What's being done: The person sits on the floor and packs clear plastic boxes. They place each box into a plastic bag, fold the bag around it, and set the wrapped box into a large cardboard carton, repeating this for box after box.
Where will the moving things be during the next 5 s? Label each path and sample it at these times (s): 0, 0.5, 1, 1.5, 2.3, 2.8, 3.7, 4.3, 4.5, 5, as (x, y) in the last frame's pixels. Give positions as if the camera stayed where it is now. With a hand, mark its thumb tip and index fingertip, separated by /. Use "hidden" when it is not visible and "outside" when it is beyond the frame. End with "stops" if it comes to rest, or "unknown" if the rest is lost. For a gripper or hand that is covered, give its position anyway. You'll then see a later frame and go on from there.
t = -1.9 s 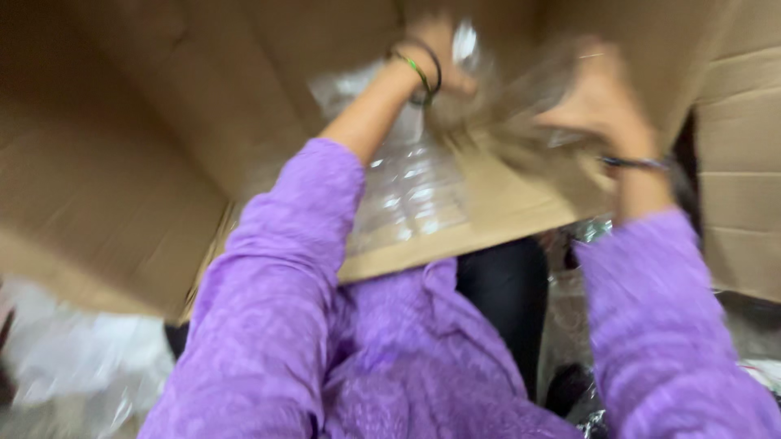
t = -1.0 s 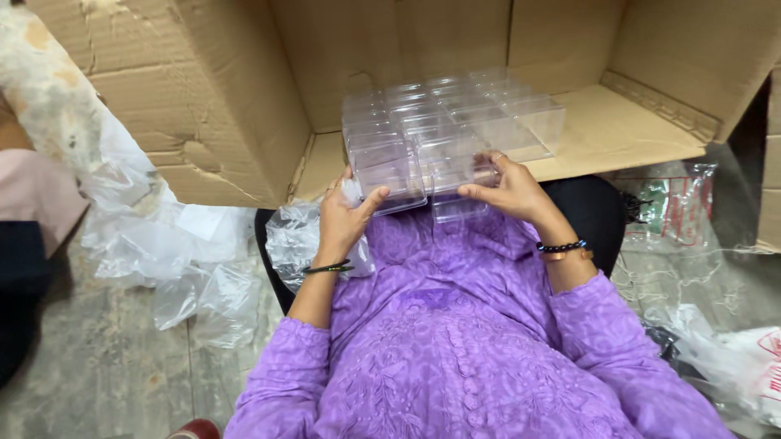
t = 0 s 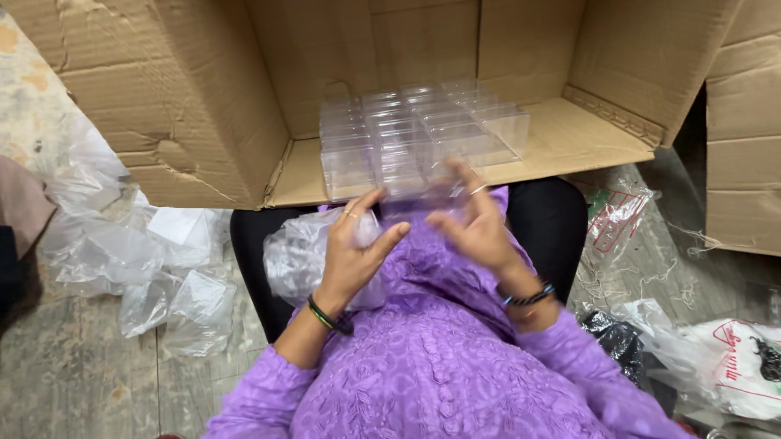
clear plastic box: (349, 171) (349, 171) (349, 171) (349, 171) (349, 171) (349, 171) (349, 171) (349, 171) (344, 172) (291, 236)
clear plastic box: (417, 202) (396, 165) stops
bunch of thin plastic bags: (364, 256) (350, 257) (341, 252) (351, 239) (357, 277) (363, 243) (346, 271) (318, 247) (340, 246) (321, 305)
thin clear plastic bag: hidden hidden (370, 205) (373, 208) (377, 192) (383, 246) (367, 262) (354, 221) (348, 173) (288, 259)
left hand: (400, 232)/(376, 197) (347, 193)/(360, 180) (326, 177)/(337, 156) (353, 183)/(352, 180) (365, 211)/(369, 193) (365, 176)/(363, 187) (371, 203)/(376, 218) (322, 181)/(327, 175) (327, 142)/(330, 141) (266, 227)/(277, 230)
right hand: (442, 213)/(461, 164) (513, 142)/(544, 123) (384, 202)/(387, 200) (395, 193)/(412, 189) (424, 171)/(434, 169) (379, 221)/(391, 172) (409, 191)/(407, 195) (386, 168)/(386, 162) (381, 154)/(384, 143) (328, 207)/(329, 214)

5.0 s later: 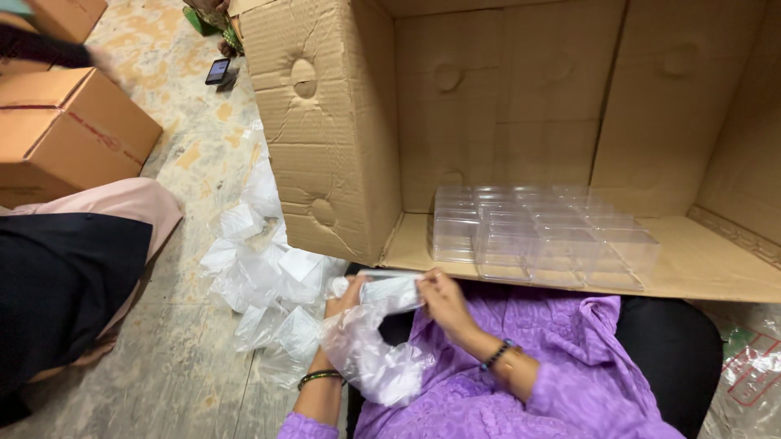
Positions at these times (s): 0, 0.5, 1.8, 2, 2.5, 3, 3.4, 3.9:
clear plastic box: (388, 296) (430, 350) (282, 269) stops
bunch of thin plastic bags: (390, 372) (371, 420) (415, 290) (443, 292) (446, 297) (443, 305) (443, 303) (444, 312)
thin clear plastic bag: (372, 317) (431, 350) (283, 271) stops
thin clear plastic bag: hidden hidden hidden hidden (469, 317) (465, 319) (472, 327) (474, 334)
left hand: (360, 282)/(368, 288) (410, 344)/(423, 352) (388, 246)/(401, 228) (412, 244)/(426, 227) (459, 262)/(454, 248) (456, 271)/(455, 270) (465, 282)/(455, 278) (465, 289)/(461, 281)
right hand: (419, 277)/(419, 284) (398, 310)/(395, 322) (452, 298)/(465, 269) (452, 295)/(454, 275) (484, 265)/(485, 260) (512, 268)/(511, 252) (483, 281)/(479, 280) (489, 277)/(482, 286)

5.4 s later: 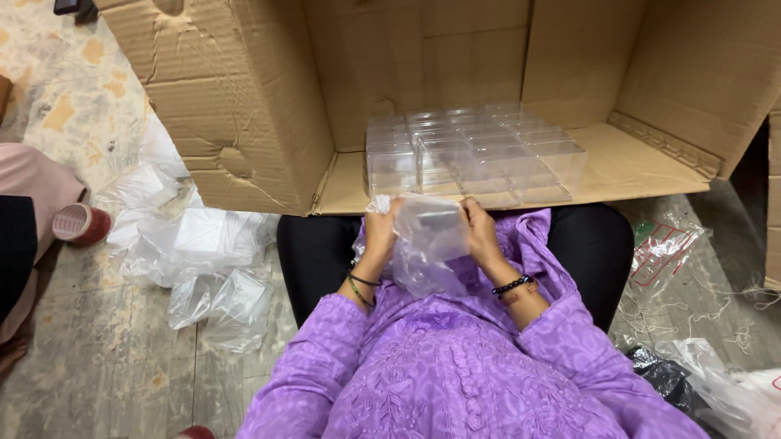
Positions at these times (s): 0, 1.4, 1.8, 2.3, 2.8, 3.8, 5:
clear plastic box: (433, 229) (209, 243) stops
clear plastic box: (491, 177) (491, 177) (491, 177) (491, 177) (494, 182) (452, 271) hidden
bunch of thin plastic bags: (412, 268) (369, 226) (397, 230) (400, 238) (421, 259) (404, 329) (380, 250)
thin clear plastic bag: (430, 234) (209, 246) stops
thin clear plastic bag: hidden hidden (423, 230) (427, 245) (455, 214) (453, 272) hidden
left hand: (403, 193)/(405, 196) (356, 195)/(371, 175) (413, 216)/(409, 209) (419, 206)/(416, 225) (450, 173)/(453, 166) (420, 276)/(437, 275) (352, 189)/(369, 167)
right hand: (456, 207)/(456, 208) (398, 224)/(399, 197) (444, 205)/(441, 209) (455, 205)/(453, 213) (522, 177)/(527, 166) (444, 229)/(441, 221) (406, 227)/(404, 201)

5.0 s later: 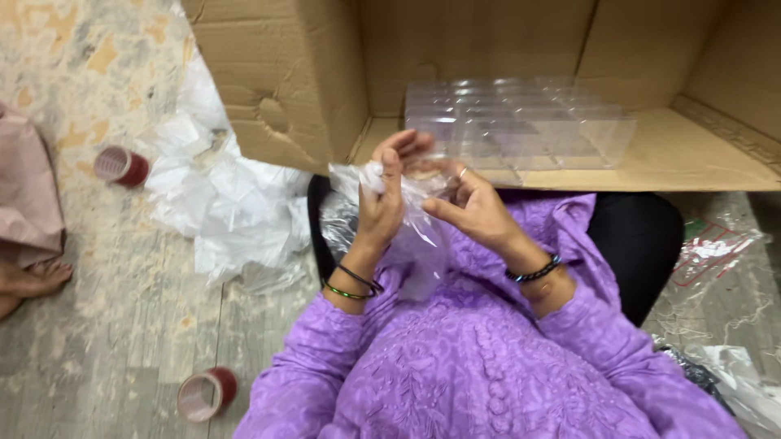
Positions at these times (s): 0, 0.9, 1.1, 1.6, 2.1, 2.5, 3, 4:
clear plastic box: (519, 144) (519, 144) (519, 144) (506, 152) (466, 197) (348, 215) (239, 159) (235, 191)
bunch of thin plastic bags: (409, 219) (432, 222) (433, 228) (450, 209) (441, 249) (347, 288) (270, 231) (393, 205)
thin clear plastic bag: hidden (454, 241) (452, 248) (482, 175) (452, 200) (347, 218) (240, 162) (235, 193)
left hand: (388, 154)/(406, 133) (451, 178)/(447, 182) (460, 184)/(462, 201) (465, 126)/(466, 124) (455, 187)/(463, 178) (307, 230)/(324, 218) (248, 159)/(234, 190) (425, 177)/(419, 185)
right hand: (437, 199)/(437, 173) (481, 182)/(476, 185) (492, 180)/(488, 191) (537, 133)/(536, 138) (512, 169)/(501, 164) (415, 205)/(416, 206) (452, 205)/(456, 205) (450, 179)/(446, 185)

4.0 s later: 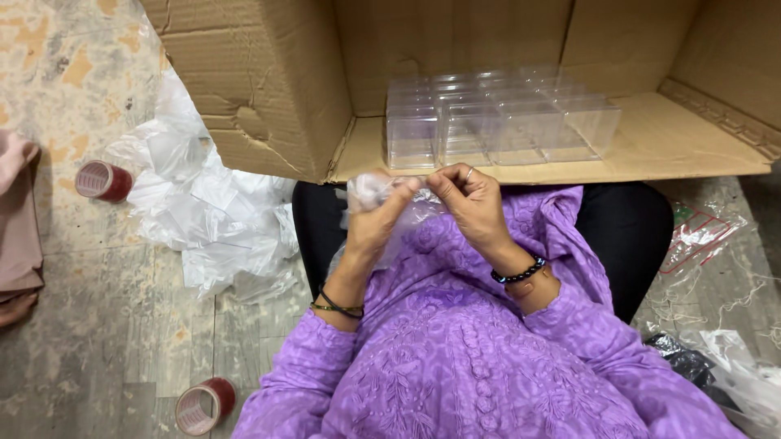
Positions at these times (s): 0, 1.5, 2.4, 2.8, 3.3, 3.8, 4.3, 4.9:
clear plastic box: (411, 143) (411, 143) (412, 169) (414, 209) (226, 191) (213, 201) stops
bunch of thin plastic bags: (381, 207) (382, 236) (394, 248) (399, 273) (278, 265) (334, 208) (369, 193) (396, 215)
thin clear plastic bag: (415, 213) (415, 230) (387, 149) (407, 215) (230, 193) (213, 203) stops
thin clear plastic bag: hidden hidden hidden hidden hidden hidden (387, 197) (412, 226)
left hand: (411, 177)/(406, 185) (382, 199)/(395, 198) (373, 161)/(379, 166) (397, 188)/(409, 184) (216, 186)/(227, 221) (295, 177)/(326, 157) (378, 167)/(381, 148) (413, 185)/(420, 195)
right hand: (437, 177)/(434, 183) (451, 169)/(449, 185) (440, 138)/(446, 155) (449, 159)/(456, 162) (402, 203)/(411, 206) (375, 210)/(368, 184) (411, 173)/(413, 168) (441, 184)/(439, 191)

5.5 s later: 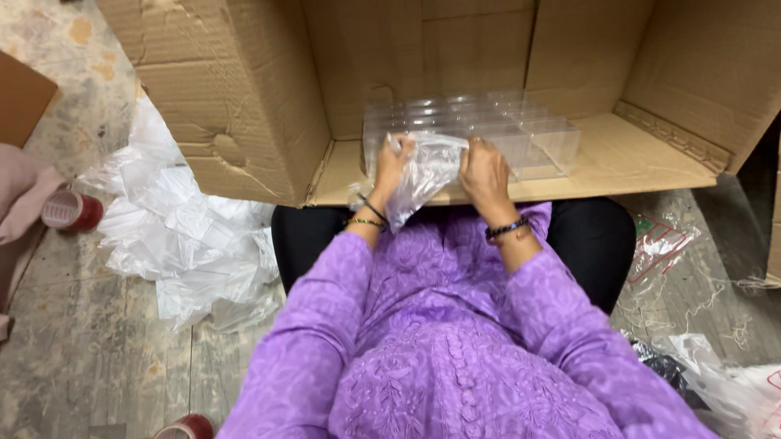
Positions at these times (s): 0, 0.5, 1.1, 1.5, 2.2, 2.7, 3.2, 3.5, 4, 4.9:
clear plastic box: (439, 161) (423, 189) (198, 200) (177, 181) (169, 183) stops
thin clear plastic bag: (425, 173) (411, 197) (200, 204) (177, 181) (169, 185) stops
thin clear plastic bag: hidden hidden hidden hidden (390, 224) (403, 232) (404, 232) (414, 238) (417, 243) (422, 240)
left hand: (416, 133)/(416, 128) (393, 169)/(399, 170) (181, 216)/(197, 237) (208, 181)/(221, 185) (391, 197)/(387, 178) (412, 215)/(410, 204) (408, 208)/(410, 206) (421, 207)/(416, 213) (431, 215)/(424, 215) (427, 210)/(426, 211)
right hand: (467, 143)/(471, 137) (457, 163)/(456, 168) (384, 218)/(388, 215) (401, 215)/(407, 213) (416, 205)/(415, 190) (433, 205)/(435, 196) (441, 212)/(444, 203) (447, 202)/(443, 207) (447, 204)/(446, 206) (456, 207)/(456, 214)

